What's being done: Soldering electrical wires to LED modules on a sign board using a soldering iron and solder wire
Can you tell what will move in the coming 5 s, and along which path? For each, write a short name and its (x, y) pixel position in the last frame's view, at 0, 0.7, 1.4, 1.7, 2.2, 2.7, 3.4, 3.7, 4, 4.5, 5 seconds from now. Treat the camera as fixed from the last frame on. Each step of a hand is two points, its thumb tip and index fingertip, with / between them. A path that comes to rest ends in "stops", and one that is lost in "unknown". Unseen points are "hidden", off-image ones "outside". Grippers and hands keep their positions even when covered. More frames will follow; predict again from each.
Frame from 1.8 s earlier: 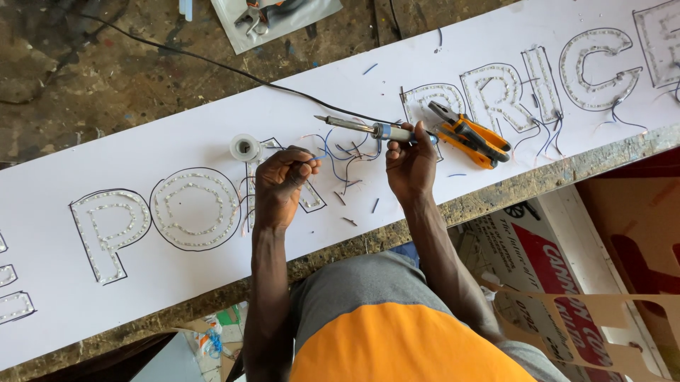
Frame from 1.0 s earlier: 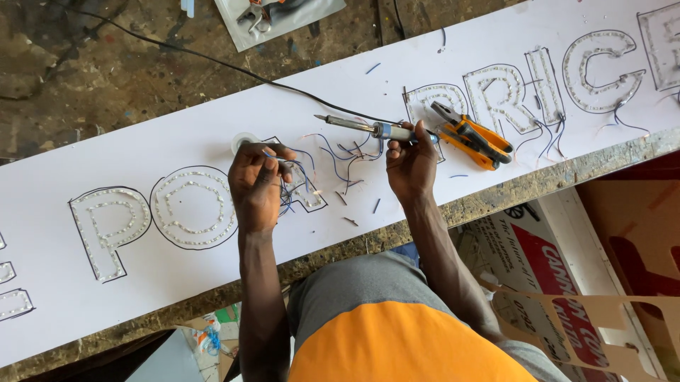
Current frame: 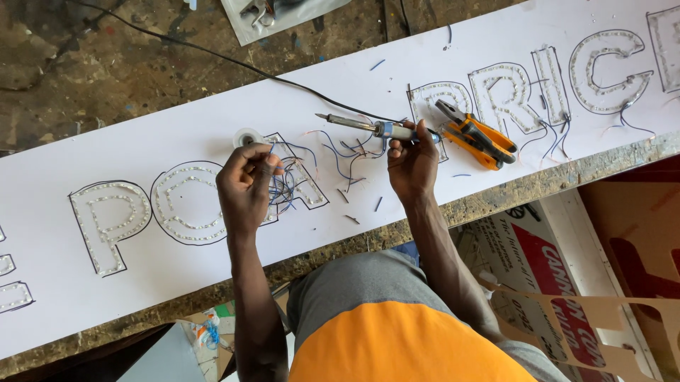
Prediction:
blue and grey soldering iron: (379, 128) (377, 130) (373, 136) (369, 142) (358, 146) (358, 145) (347, 145) (346, 145) (346, 145) (353, 142) (374, 133)
left hand: (272, 157)/(270, 151) (271, 159)/(275, 155) (283, 159)/(284, 159) (282, 161)/(281, 165) (282, 170)/(283, 171) (282, 162)/(284, 164) (281, 156)/(284, 157) (280, 155)/(283, 155) (280, 155)/(283, 155) (281, 156)/(284, 154) (294, 176)/(296, 176)
right hand: (423, 123)/(407, 125) (421, 124)/(406, 126) (416, 125)/(399, 129) (410, 128)/(395, 134) (395, 132)/(382, 139) (395, 132)/(380, 138) (378, 135)/(366, 139) (376, 135)/(364, 139) (376, 135)/(364, 138) (389, 132)/(374, 135) (419, 125)/(401, 127)

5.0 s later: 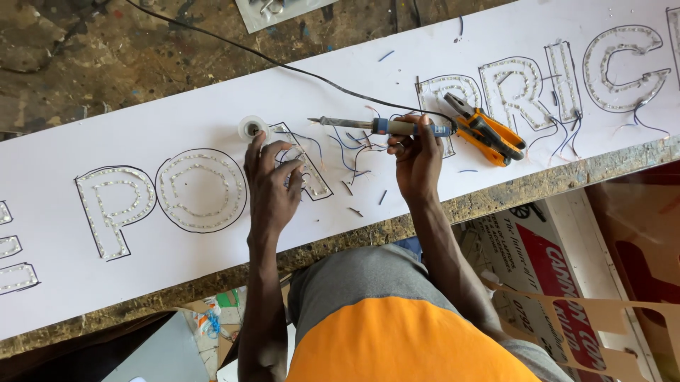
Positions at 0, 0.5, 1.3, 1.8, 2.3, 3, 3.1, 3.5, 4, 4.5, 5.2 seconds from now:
blue and grey soldering iron: (380, 125) (388, 121) (392, 118) (389, 121) (389, 121) (386, 120) (386, 120) (385, 121) (383, 123) (373, 135) (356, 137)
short blue wire: hidden hidden (312, 153) (310, 151) (301, 153) (297, 149) (294, 150) (297, 149) (297, 147) (301, 151) hidden
left hand: (298, 166)/(300, 166) (342, 158)/(335, 149) (299, 159)/(304, 151) (293, 155)/(299, 148) (285, 150)/(290, 145) (282, 142)/(286, 143) (278, 139)/(282, 139) (285, 141)/(289, 137) (284, 139)/(288, 137) (291, 151)/(292, 152) (285, 146)/(287, 148)
right hand: (426, 118)/(407, 120) (435, 118)/(416, 117) (440, 117)/(422, 116) (437, 118)/(419, 118) (435, 117)/(417, 118) (433, 116)/(416, 117) (433, 116)/(415, 117) (431, 117)/(413, 118) (430, 117)/(411, 119) (412, 124)/(396, 129) (389, 128)/(375, 131)

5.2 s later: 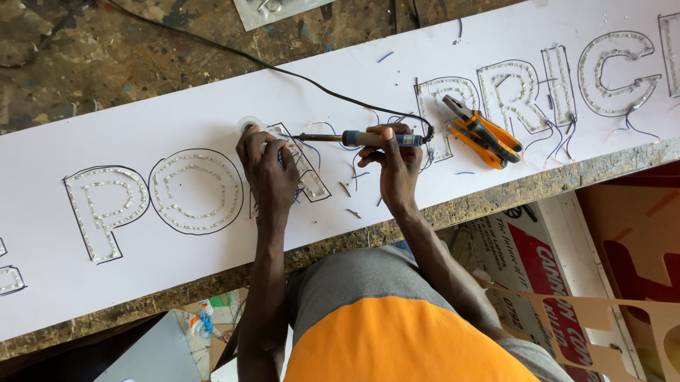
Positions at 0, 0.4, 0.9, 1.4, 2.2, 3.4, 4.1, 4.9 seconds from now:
blue and grey soldering iron: (355, 138) (350, 137) (347, 137) (351, 136) (371, 124) (310, 125) (330, 117) (325, 121)
spool of solder wire: (250, 125) (250, 125) (250, 125) (250, 125) (252, 127) (310, 169) (325, 184) (257, 160)
left hand: (282, 146)/(284, 148) (282, 144)/(284, 147) (280, 143)/(284, 146) (280, 144)/(283, 146) (265, 134)/(258, 114) (327, 163)/(318, 152) (337, 196)/(331, 175) (274, 162)/(251, 155)
right hand: (388, 129)/(374, 132) (381, 130)/(369, 132) (377, 131)/(366, 132) (385, 130)/(371, 130) (417, 118)/(400, 118) (331, 169)/(327, 157) (345, 154)/(343, 151) (343, 158)/(343, 156)

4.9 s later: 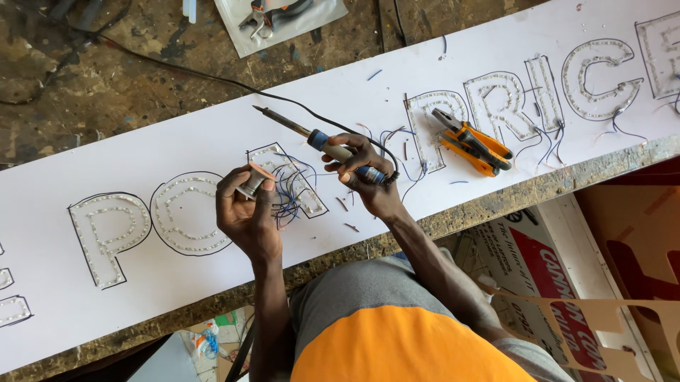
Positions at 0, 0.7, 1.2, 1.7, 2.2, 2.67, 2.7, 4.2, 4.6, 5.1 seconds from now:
blue and grey soldering iron: (319, 140) (317, 143) (316, 127) (296, 121) (315, 111) (330, 113) (330, 113) (362, 119) (363, 126) (349, 128)
spool of solder wire: (254, 181) (251, 183) (252, 176) (250, 164) (247, 151) stops
short blue wire: hidden hidden hidden hidden hidden hidden hidden (302, 169) (257, 137) (264, 130)
left hand: (271, 182)/(249, 176) (268, 179)/(251, 173) (262, 167)/(265, 164) (289, 156)/(286, 141) (296, 147)/(299, 153) (287, 146)/(283, 123) (285, 146)/(283, 123) (302, 171)/(302, 171) (256, 145)/(258, 138) (259, 134)/(264, 137)
right hand: (338, 175)/(338, 173) (333, 184)/(333, 182) (327, 171)/(325, 169) (303, 163)/(301, 163) (327, 149)/(319, 144) (362, 142)/(354, 139) (363, 142)/(355, 139) (401, 141)/(395, 138) (411, 132)/(399, 120) (392, 121)/(383, 121)

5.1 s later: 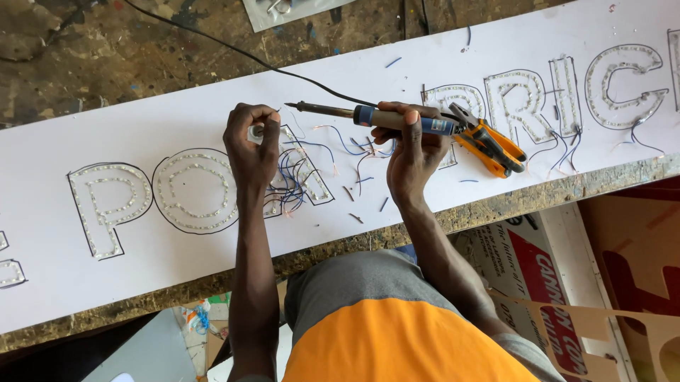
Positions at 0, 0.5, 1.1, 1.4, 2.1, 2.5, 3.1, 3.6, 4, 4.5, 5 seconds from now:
blue and grey soldering iron: (368, 116) (365, 116) (366, 114) (365, 113) (363, 116) (365, 118) (369, 119) (386, 116) (392, 115) (393, 114) (405, 110)
short blue wire: (277, 110) (281, 110) (278, 107) (275, 107) (282, 110) (284, 111) (285, 113) (295, 166) hidden hidden hidden
left hand: (272, 114)/(277, 118) (276, 112)/(280, 117) (275, 110)/(278, 114) (271, 110)/(276, 113) (277, 111)/(282, 116) (279, 113)/(282, 117) (281, 117)/(280, 119) (288, 171)/(289, 168) (286, 156)/(291, 148) (296, 148)/(299, 141) (297, 148)/(302, 142)
right hand: (413, 113)/(403, 111) (411, 112)/(400, 112) (411, 111)/(400, 110) (410, 112)/(401, 110) (407, 114)/(396, 112) (407, 115)/(397, 113) (413, 116)/(402, 113) (435, 113)/(419, 113) (444, 113)/(427, 111) (445, 109)/(429, 109) (459, 107)/(440, 107)

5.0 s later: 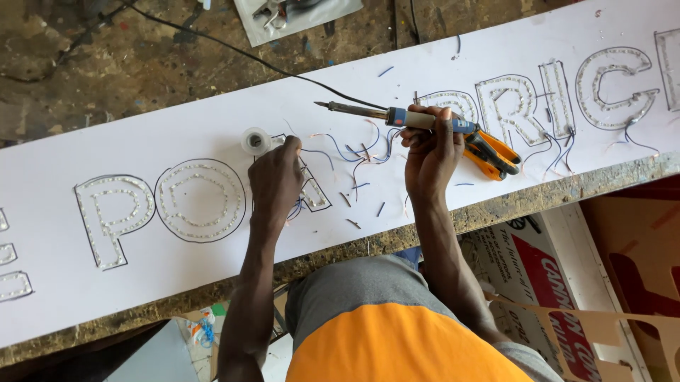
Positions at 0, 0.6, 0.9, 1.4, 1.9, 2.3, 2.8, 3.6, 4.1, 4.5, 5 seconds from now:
blue and grey soldering iron: (396, 117) (397, 116) (373, 90) (375, 104) (376, 113) (374, 115) (373, 117) (381, 115) (374, 117) (373, 119) (369, 121)
short blue wire: (318, 152) (290, 161) (276, 158) (244, 157) (245, 149) (262, 138) (269, 124) (279, 117) stops
left hand: (293, 157)/(299, 150) (288, 158)/(285, 152) (282, 163)/(272, 159) (251, 157)/(241, 152) (247, 151)/(244, 142) (261, 142)/(266, 135) (264, 129)/(269, 123) (274, 116)/(277, 120) (279, 119)/(278, 123) stops
right hand: (448, 111)/(430, 112) (442, 112)/(425, 112) (415, 95)/(406, 94) (420, 110)/(408, 106) (419, 118)/(407, 114) (416, 121)/(405, 117) (417, 123)/(405, 119) (425, 117)/(415, 115) (417, 118)/(407, 116) (416, 118)/(406, 117) (411, 119)/(401, 119)

